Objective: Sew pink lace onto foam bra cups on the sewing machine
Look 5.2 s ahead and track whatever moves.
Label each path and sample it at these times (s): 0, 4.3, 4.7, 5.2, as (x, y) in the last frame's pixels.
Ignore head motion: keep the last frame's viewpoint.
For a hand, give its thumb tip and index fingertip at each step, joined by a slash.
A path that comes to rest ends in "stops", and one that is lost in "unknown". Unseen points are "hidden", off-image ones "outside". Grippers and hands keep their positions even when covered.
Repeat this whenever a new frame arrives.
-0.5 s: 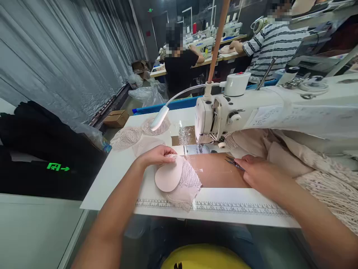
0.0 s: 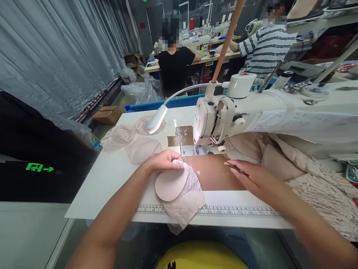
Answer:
foam bra cup with pink lace: (179, 191) (195, 189) (195, 189) (195, 192)
small black thread snips: (237, 169) (333, 152) (237, 170) (207, 161)
left hand: (186, 168)/(179, 167) (154, 201)/(155, 196) (166, 178)/(165, 178) (195, 167)/(197, 159)
right hand: (232, 169)/(225, 164) (319, 147)/(293, 151) (227, 171)/(230, 178) (202, 165)/(202, 166)

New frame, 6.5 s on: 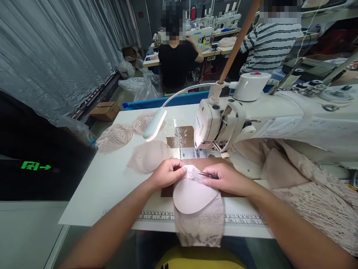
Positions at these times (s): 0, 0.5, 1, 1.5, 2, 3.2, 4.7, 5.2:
foam bra cup with pink lace: (197, 203) (196, 202) (197, 205) (198, 204) (222, 209) (224, 212) stops
foam bra cup with pink lace: (149, 157) (149, 157) (149, 157) (149, 157) (163, 179) (175, 193) hidden hidden
small black thread snips: (209, 176) (207, 166) (207, 170) (207, 163) (218, 187) (198, 161) hidden hidden
left hand: (189, 171)/(183, 176) (201, 169)/(197, 173) (202, 171)/(193, 177) (194, 173)/(186, 178) (172, 157)/(170, 160) (193, 170)/(190, 173) unknown
right hand: (201, 177)/(206, 181) (208, 163)/(202, 169) (201, 171)/(198, 170) (205, 167)/(203, 163) (226, 188)/(225, 192) (200, 162)/(195, 163) unknown

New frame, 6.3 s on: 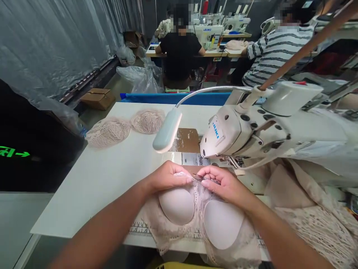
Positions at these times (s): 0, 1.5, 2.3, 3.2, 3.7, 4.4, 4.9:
foam bra cup with pink lace: (175, 207) (184, 211) (181, 205) (182, 207) (181, 211) (180, 209) (188, 199)
small black thread snips: (205, 179) (208, 180) (206, 179) (200, 179) (198, 180) (209, 178) (338, 191)
left hand: (193, 181)/(191, 182) (185, 196)/(184, 189) (196, 182)/(190, 181) (200, 183)/(194, 184) (201, 189)/(188, 190) (184, 186)/(178, 183) (190, 180)/(178, 184)
right hand: (202, 181)/(199, 179) (198, 182)/(199, 185) (197, 178)/(194, 178) (198, 180)/(195, 180) (196, 180)/(196, 182) (198, 178)/(206, 188) (318, 186)/(299, 186)

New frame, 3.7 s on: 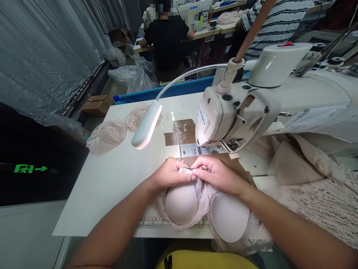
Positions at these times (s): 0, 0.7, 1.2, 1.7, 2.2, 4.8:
foam bra cup with pink lace: (181, 202) (181, 200) (188, 189) (189, 186) (190, 183) (187, 188)
small black thread snips: (196, 170) (207, 167) (340, 161) outside (313, 157) (337, 187)
left hand: (198, 178)/(187, 181) (182, 178)/(178, 175) (187, 171)/(177, 176) unknown
right hand: (193, 171)/(194, 172) (195, 168)/(205, 176) (317, 159)/(297, 161) outside (316, 153)/(353, 117) (324, 204)/(290, 192)

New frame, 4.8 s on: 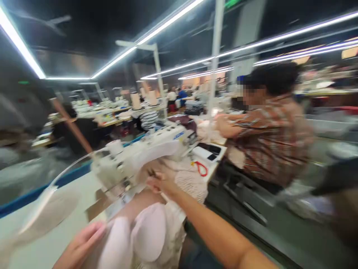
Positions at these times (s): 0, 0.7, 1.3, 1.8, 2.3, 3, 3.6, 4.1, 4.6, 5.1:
foam bra cup with pink lace: (115, 244) (111, 260) (114, 254) (114, 251) (115, 244) (117, 238) (112, 249) (119, 236) (117, 233) (120, 229)
small black thread snips: (153, 175) (125, 210) (128, 209) (129, 209) (127, 206) (131, 205) (128, 208) (137, 201) (135, 207) (134, 212)
left hand: (125, 197)/(122, 212) (105, 233)/(106, 233) (111, 223)/(111, 226) (114, 222)/(116, 227) (113, 220)/(115, 224) (115, 229)/(116, 221) (115, 221)/(110, 230) (112, 211)/(107, 220) (109, 215)/(111, 209) (116, 224)/(121, 206)
right hand: (146, 184)/(152, 187) (119, 223)/(124, 222) (122, 218)/(132, 215) (120, 217)/(131, 217) (117, 216)/(126, 217) (124, 209)/(130, 214) (123, 216)/(128, 216) (134, 207)/(135, 208) (134, 208)/(139, 211) (133, 210)/(131, 211)

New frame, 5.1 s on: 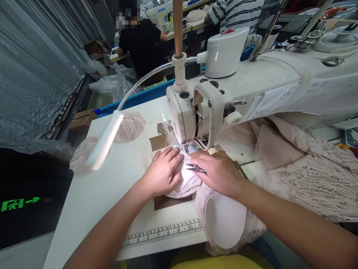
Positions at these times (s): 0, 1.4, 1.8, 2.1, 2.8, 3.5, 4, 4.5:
foam bra cup with pink lace: (180, 178) (170, 166) (173, 165) (174, 165) (173, 163) (171, 160) (171, 159) (168, 155)
small black thread snips: (196, 169) (194, 176) (195, 176) (196, 170) stops
left hand: (177, 171)/(182, 155) (159, 153)/(161, 159) (175, 160)/(174, 157) (177, 162)/(173, 162) (175, 157)/(171, 161) (173, 155)/(171, 157) (172, 154)/(171, 154) (168, 151)/(167, 147)
right hand: (197, 168)/(193, 165) (202, 174)/(190, 170) (203, 172)/(192, 171) (205, 167)/(194, 166) (198, 166)/(191, 160) (198, 165)/(190, 159) (197, 167)/(191, 162) (200, 166)/(189, 159)

